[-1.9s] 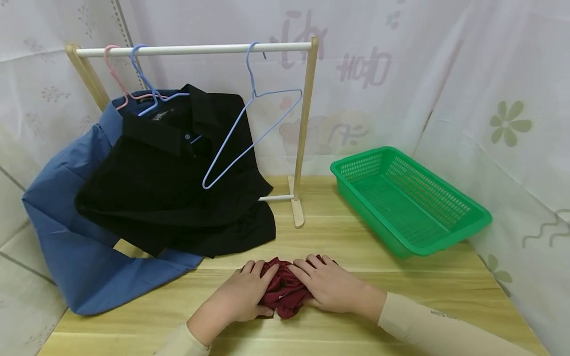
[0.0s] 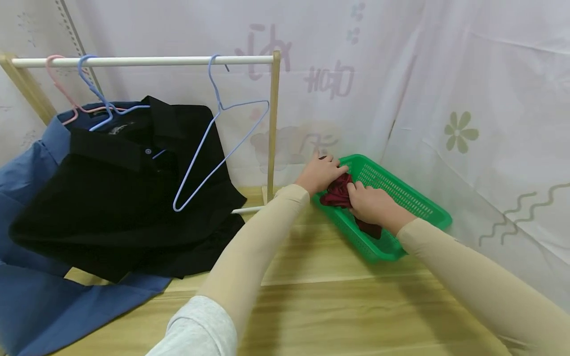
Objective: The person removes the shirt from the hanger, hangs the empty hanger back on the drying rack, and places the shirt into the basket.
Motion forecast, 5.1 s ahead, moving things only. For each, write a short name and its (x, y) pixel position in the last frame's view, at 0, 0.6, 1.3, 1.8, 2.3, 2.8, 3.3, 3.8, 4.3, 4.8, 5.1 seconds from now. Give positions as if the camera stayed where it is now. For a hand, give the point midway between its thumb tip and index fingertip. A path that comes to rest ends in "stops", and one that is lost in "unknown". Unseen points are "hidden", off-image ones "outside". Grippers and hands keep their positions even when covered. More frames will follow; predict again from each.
dark red shirt: (346, 198) (342, 207) (351, 213) stops
left hand: (350, 175) (354, 194) (359, 173) (317, 178) (261, 233) (238, 239) (198, 230) (139, 197) (91, 166) (74, 166) (70, 164)
right hand: (361, 200) (353, 211) (360, 215) (341, 198) (299, 240) (294, 239) (298, 192) (287, 162) (286, 139) (285, 132) (281, 135)

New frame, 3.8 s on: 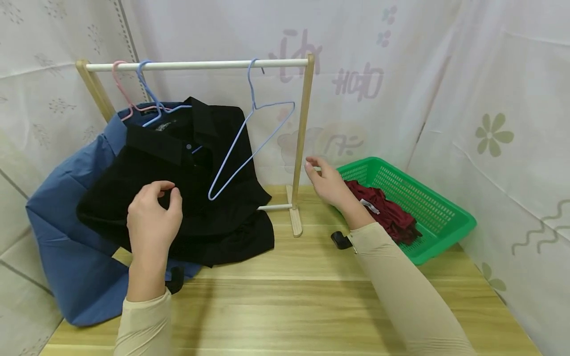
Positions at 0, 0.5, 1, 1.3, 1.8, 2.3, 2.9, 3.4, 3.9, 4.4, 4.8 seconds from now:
black collared shirt: (183, 190) (183, 190) (181, 189) (182, 188) (184, 187) (188, 187) (189, 186) (185, 181) (184, 183) (189, 197) (193, 209)
blue hanger with small inner hooks: (161, 112) (161, 112) (161, 111) (161, 111) (163, 111) (164, 111) (166, 107) (158, 98) (158, 101) (165, 124) (173, 144)
left hand: (182, 188) (145, 158) (130, 158) (127, 156) (124, 160) (129, 159) (125, 154) (113, 149) (108, 158) (119, 181) (130, 200)
right hand: (315, 161) (315, 139) (313, 133) (310, 135) stops

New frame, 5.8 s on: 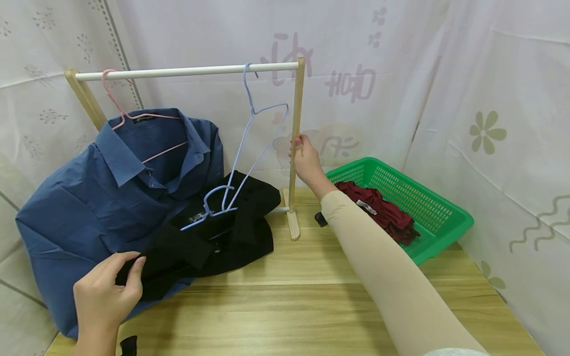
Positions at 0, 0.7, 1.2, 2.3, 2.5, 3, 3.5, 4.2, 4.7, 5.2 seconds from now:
black collared shirt: (208, 244) (225, 247) (240, 232) (289, 267) (288, 270) (284, 270) (283, 266) stops
blue hanger with small inner hooks: (209, 215) (229, 209) (253, 170) (296, 196) (294, 203) (290, 206) (288, 202) (280, 197) stops
left hand: (148, 257) (153, 246) (170, 206) (232, 215) (231, 218) (227, 221) (225, 218) stops
right hand: (303, 138) (305, 140) (330, 169) (364, 215) (359, 225) (354, 225) (349, 220) (364, 218) (369, 223) (365, 224)

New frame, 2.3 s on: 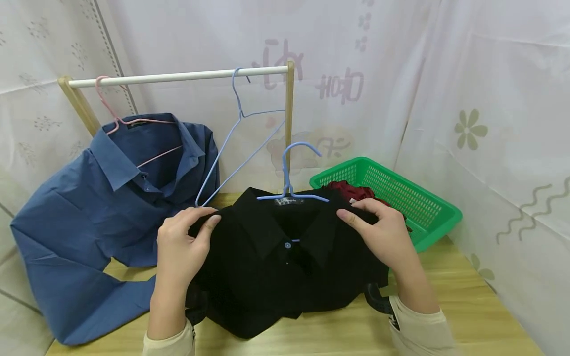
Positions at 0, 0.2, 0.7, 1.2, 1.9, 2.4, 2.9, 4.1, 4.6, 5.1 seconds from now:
blue hanger with small inner hooks: (289, 195) (287, 202) (283, 204) (281, 201) (273, 197) (278, 197) (278, 197) (277, 198) (277, 201) (286, 206)
left hand: (226, 215) (226, 218) (222, 221) (219, 218) (212, 218) (218, 216) (216, 216) (216, 216) (217, 223) (227, 229)
right hand: (355, 212) (352, 221) (346, 222) (342, 218) (356, 215) (361, 220) (357, 221) (357, 222) (353, 223) (326, 217)

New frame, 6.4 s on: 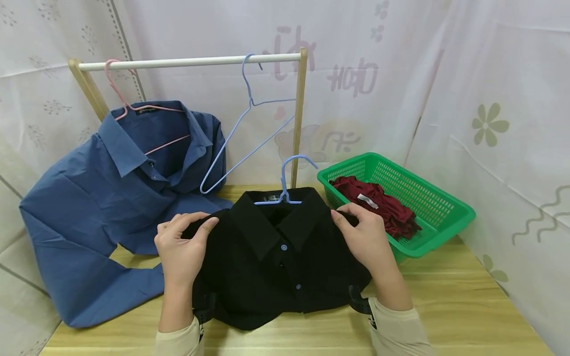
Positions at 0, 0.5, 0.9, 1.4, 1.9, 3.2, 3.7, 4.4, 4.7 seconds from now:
black collared shirt: (282, 262) (282, 263) (278, 259) (276, 257) (280, 260) (280, 262) (274, 264) (268, 265) (268, 265)
blue hanger with small inner hooks: (285, 199) (293, 200) (284, 198) (273, 194) (287, 198) (288, 201) (302, 203) (311, 208) (317, 210)
left hand: (222, 219) (229, 218) (219, 218) (211, 218) (224, 220) (225, 223) (206, 225) (172, 221) (167, 220)
right hand: (342, 214) (328, 209) (335, 211) (351, 215) (339, 215) (335, 216) (351, 217) (362, 216) (362, 218)

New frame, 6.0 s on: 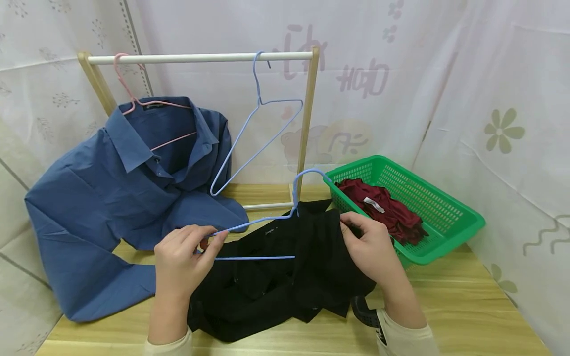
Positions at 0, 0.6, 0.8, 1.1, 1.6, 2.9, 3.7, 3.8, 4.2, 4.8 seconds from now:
blue hanger with small inner hooks: (293, 217) (290, 225) (290, 224) (289, 225) (268, 221) (212, 197) (105, 125) (75, 113) (57, 113) hidden
left hand: (228, 234) (238, 242) (238, 243) (234, 243) (214, 242) (145, 245) (73, 211) (55, 210) (24, 212) unknown
right hand: (347, 223) (329, 223) (330, 231) (333, 235) (342, 231) (357, 233) (327, 185) (323, 171) (318, 139) unknown

